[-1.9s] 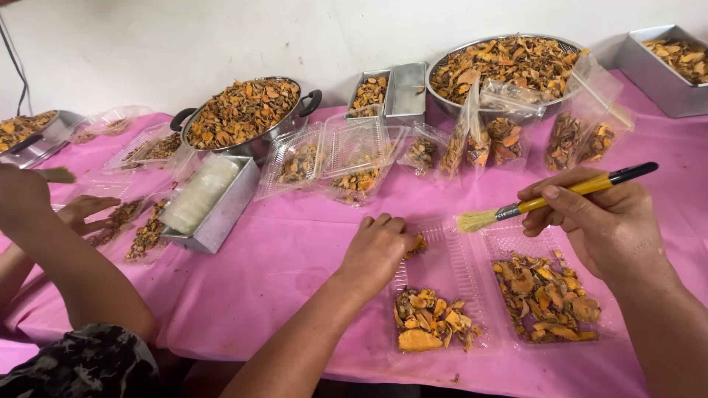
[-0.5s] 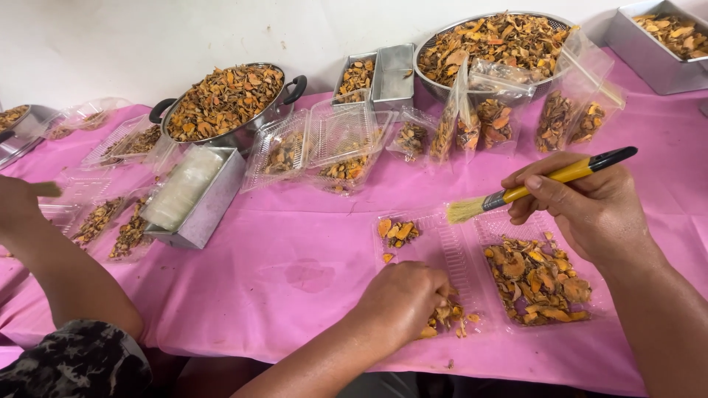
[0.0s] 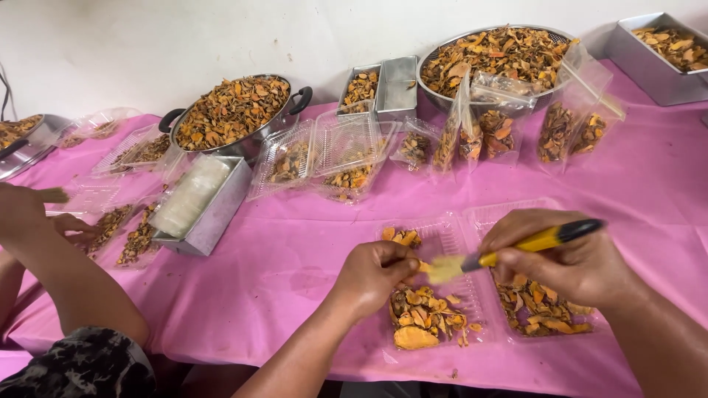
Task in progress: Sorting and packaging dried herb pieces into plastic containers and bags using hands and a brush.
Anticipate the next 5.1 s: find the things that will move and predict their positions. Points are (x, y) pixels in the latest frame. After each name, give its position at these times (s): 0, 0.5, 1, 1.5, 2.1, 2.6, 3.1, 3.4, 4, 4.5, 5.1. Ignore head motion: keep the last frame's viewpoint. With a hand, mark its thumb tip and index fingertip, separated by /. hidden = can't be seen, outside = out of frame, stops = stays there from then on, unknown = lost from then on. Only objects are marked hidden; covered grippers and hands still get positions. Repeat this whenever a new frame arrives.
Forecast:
yellow-handled paintbrush: (518, 248) (529, 216) (502, 224) (510, 219) (512, 219) (526, 219) (506, 213) (505, 208) (498, 215) (499, 217) (508, 213)
small dried herb chip: (425, 268) (417, 240) (405, 239) hidden hidden hidden hidden hidden hidden hidden hidden
orange dried herb piece: hidden hidden hidden hidden hidden (421, 275) (419, 246) (420, 239) (402, 228) hidden hidden
left hand: (416, 263)/(421, 265) (412, 242)/(418, 245) (383, 241)/(395, 240) (430, 312)/(427, 304) (386, 301)/(431, 302) (405, 269)/(425, 245) (408, 246)/(401, 210) (409, 237)/(398, 198) (385, 225)/(401, 213) (446, 319)/(441, 311) (425, 278)/(442, 261)
right hand: (505, 259)/(489, 256) (532, 214)/(514, 213) (488, 227)/(476, 217) (493, 222)/(484, 214) (494, 221)/(484, 213) (509, 225)/(494, 216) (504, 216)/(489, 210) (510, 204)/(502, 209) (485, 218)/(480, 216) (484, 216)/(481, 218) (492, 213)/(483, 209)

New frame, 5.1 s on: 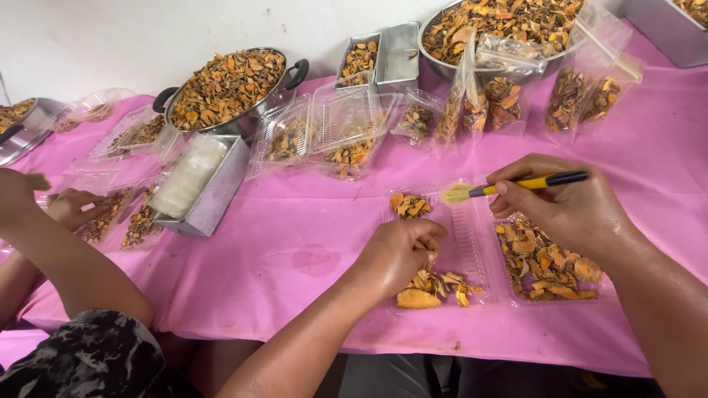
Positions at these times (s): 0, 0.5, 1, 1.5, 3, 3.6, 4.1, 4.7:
yellow-handled paintbrush: (515, 186) (520, 211) (511, 215) (521, 189) (522, 195) (531, 203) (531, 183) (532, 187)
large orange dried herb slice: (417, 298) (417, 298) (417, 298) (417, 298) (444, 309) (427, 230) (419, 220) (412, 217)
thin dried herb piece: (430, 261) (423, 228) (418, 237) (417, 203) hidden hidden hidden hidden
left hand: (430, 255)/(447, 237) (420, 231)/(416, 199) (421, 240)/(410, 190) (416, 195)/(419, 169) (428, 307)/(421, 311) (420, 234)/(421, 221) (410, 221)/(410, 207) (404, 206)/(416, 202)
right hand: (499, 187)/(489, 183) (512, 220)/(494, 215) (502, 225)/(485, 220) (506, 193)/(493, 185) (504, 197)/(493, 191) (511, 211)/(501, 199) (534, 184)/(516, 184) (521, 181)/(507, 184)

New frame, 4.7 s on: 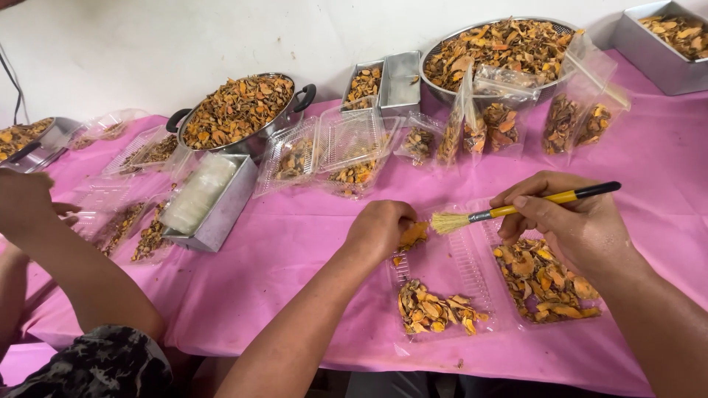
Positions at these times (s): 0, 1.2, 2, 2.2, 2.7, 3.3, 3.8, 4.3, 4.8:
yellow-handled paintbrush: (527, 207) (501, 219) (501, 222) (500, 221) (501, 224) (526, 211) (522, 222) (501, 239) (509, 229)
left hand: (405, 223)/(417, 220) (420, 301)/(419, 307) (397, 284)/(416, 289) (396, 293)/(418, 302) (395, 296)/(417, 297) (425, 265)/(434, 239) (427, 263)/(429, 233) (431, 264)/(430, 236) (426, 260)/(424, 227)
right hand: (516, 202)/(502, 204) (498, 222)/(487, 221) (496, 221)/(484, 221) (497, 222)/(484, 221) (494, 223)/(485, 223) (508, 211)/(496, 203) (514, 214)/(499, 219) (488, 228)/(477, 239) (499, 216)/(487, 229)

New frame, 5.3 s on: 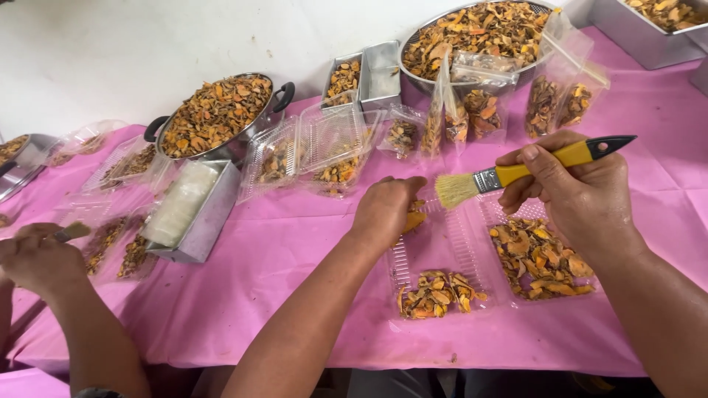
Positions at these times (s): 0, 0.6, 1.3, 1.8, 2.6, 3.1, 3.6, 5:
yellow-handled paintbrush: (533, 168) (528, 173) (529, 176) (526, 175) (492, 236) (508, 208) (494, 218) (496, 217)
left hand: (419, 211)/(422, 190) (418, 292)/(423, 299) (408, 300)/(420, 302) (400, 298)/(421, 309) (409, 247)/(413, 232) (406, 242)/(410, 225) (415, 251)/(414, 239) (409, 246)/(413, 232)
right hand: (526, 153)/(525, 159) (516, 159)/(514, 163) (515, 158)/(513, 169) (512, 159)/(509, 170) (479, 226)/(471, 235) (505, 201)/(491, 202) (483, 214)/(470, 211) (490, 198)/(478, 215)

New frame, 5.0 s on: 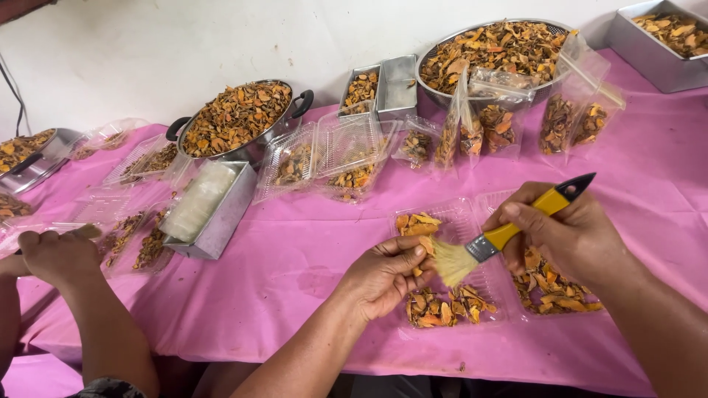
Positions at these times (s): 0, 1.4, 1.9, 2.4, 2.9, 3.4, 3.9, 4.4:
yellow-handled paintbrush: (513, 228) (533, 191) (553, 184) (549, 188) (547, 189) (549, 188) (549, 188) (543, 206)
rounded dried herb slice: (426, 247) (449, 221) (453, 221) (448, 228) (448, 228) (448, 228) (448, 228) hidden
left hand: (424, 254)/(428, 240) (439, 207)/(426, 160) (454, 205)/(462, 194) (460, 323)/(491, 306) (439, 303)/(449, 315) (434, 300)/(447, 309) (454, 307)/(449, 317) (450, 277)/(452, 269)
right hand: (507, 209)/(494, 226) (520, 178)/(514, 186) (539, 167)/(534, 178) (529, 171)/(524, 185) (529, 174)/(525, 187) (528, 173)/(523, 186) (530, 172)/(522, 185) (536, 192)/(524, 206)

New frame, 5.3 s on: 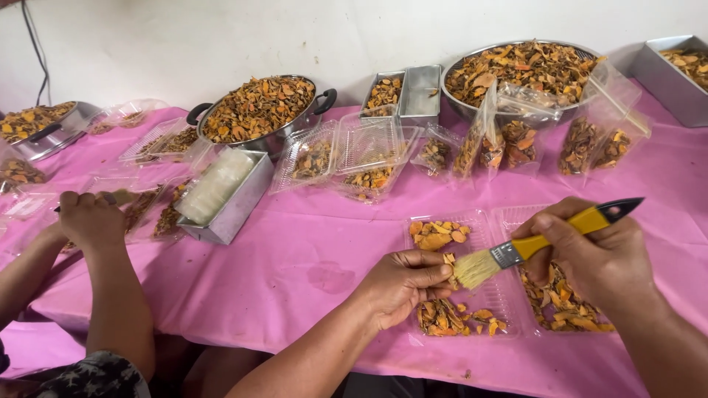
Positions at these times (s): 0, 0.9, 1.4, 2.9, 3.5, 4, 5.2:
yellow-handled paintbrush: (548, 239) (556, 220) (555, 217) (565, 212) (568, 212) (546, 245) (533, 246)
curled dried herb piece: (449, 269) (443, 258) (456, 244) hidden hidden hidden hidden
small orange dried herb piece: hidden hidden hidden hidden (455, 285) (449, 264) (443, 260)
left hand: (447, 271)/(450, 262) (439, 260)/(439, 251) (454, 252)/(455, 245) (433, 317)/(433, 298) (447, 284)/(460, 287) (441, 257)/(441, 248) (439, 251)/(437, 244)
right hand: (541, 223)/(533, 227) (563, 203)/(549, 218) (546, 200)/(535, 210) (546, 194)/(545, 208) (555, 195)/(550, 212) (536, 233)/(525, 233) (523, 225)/(512, 243)

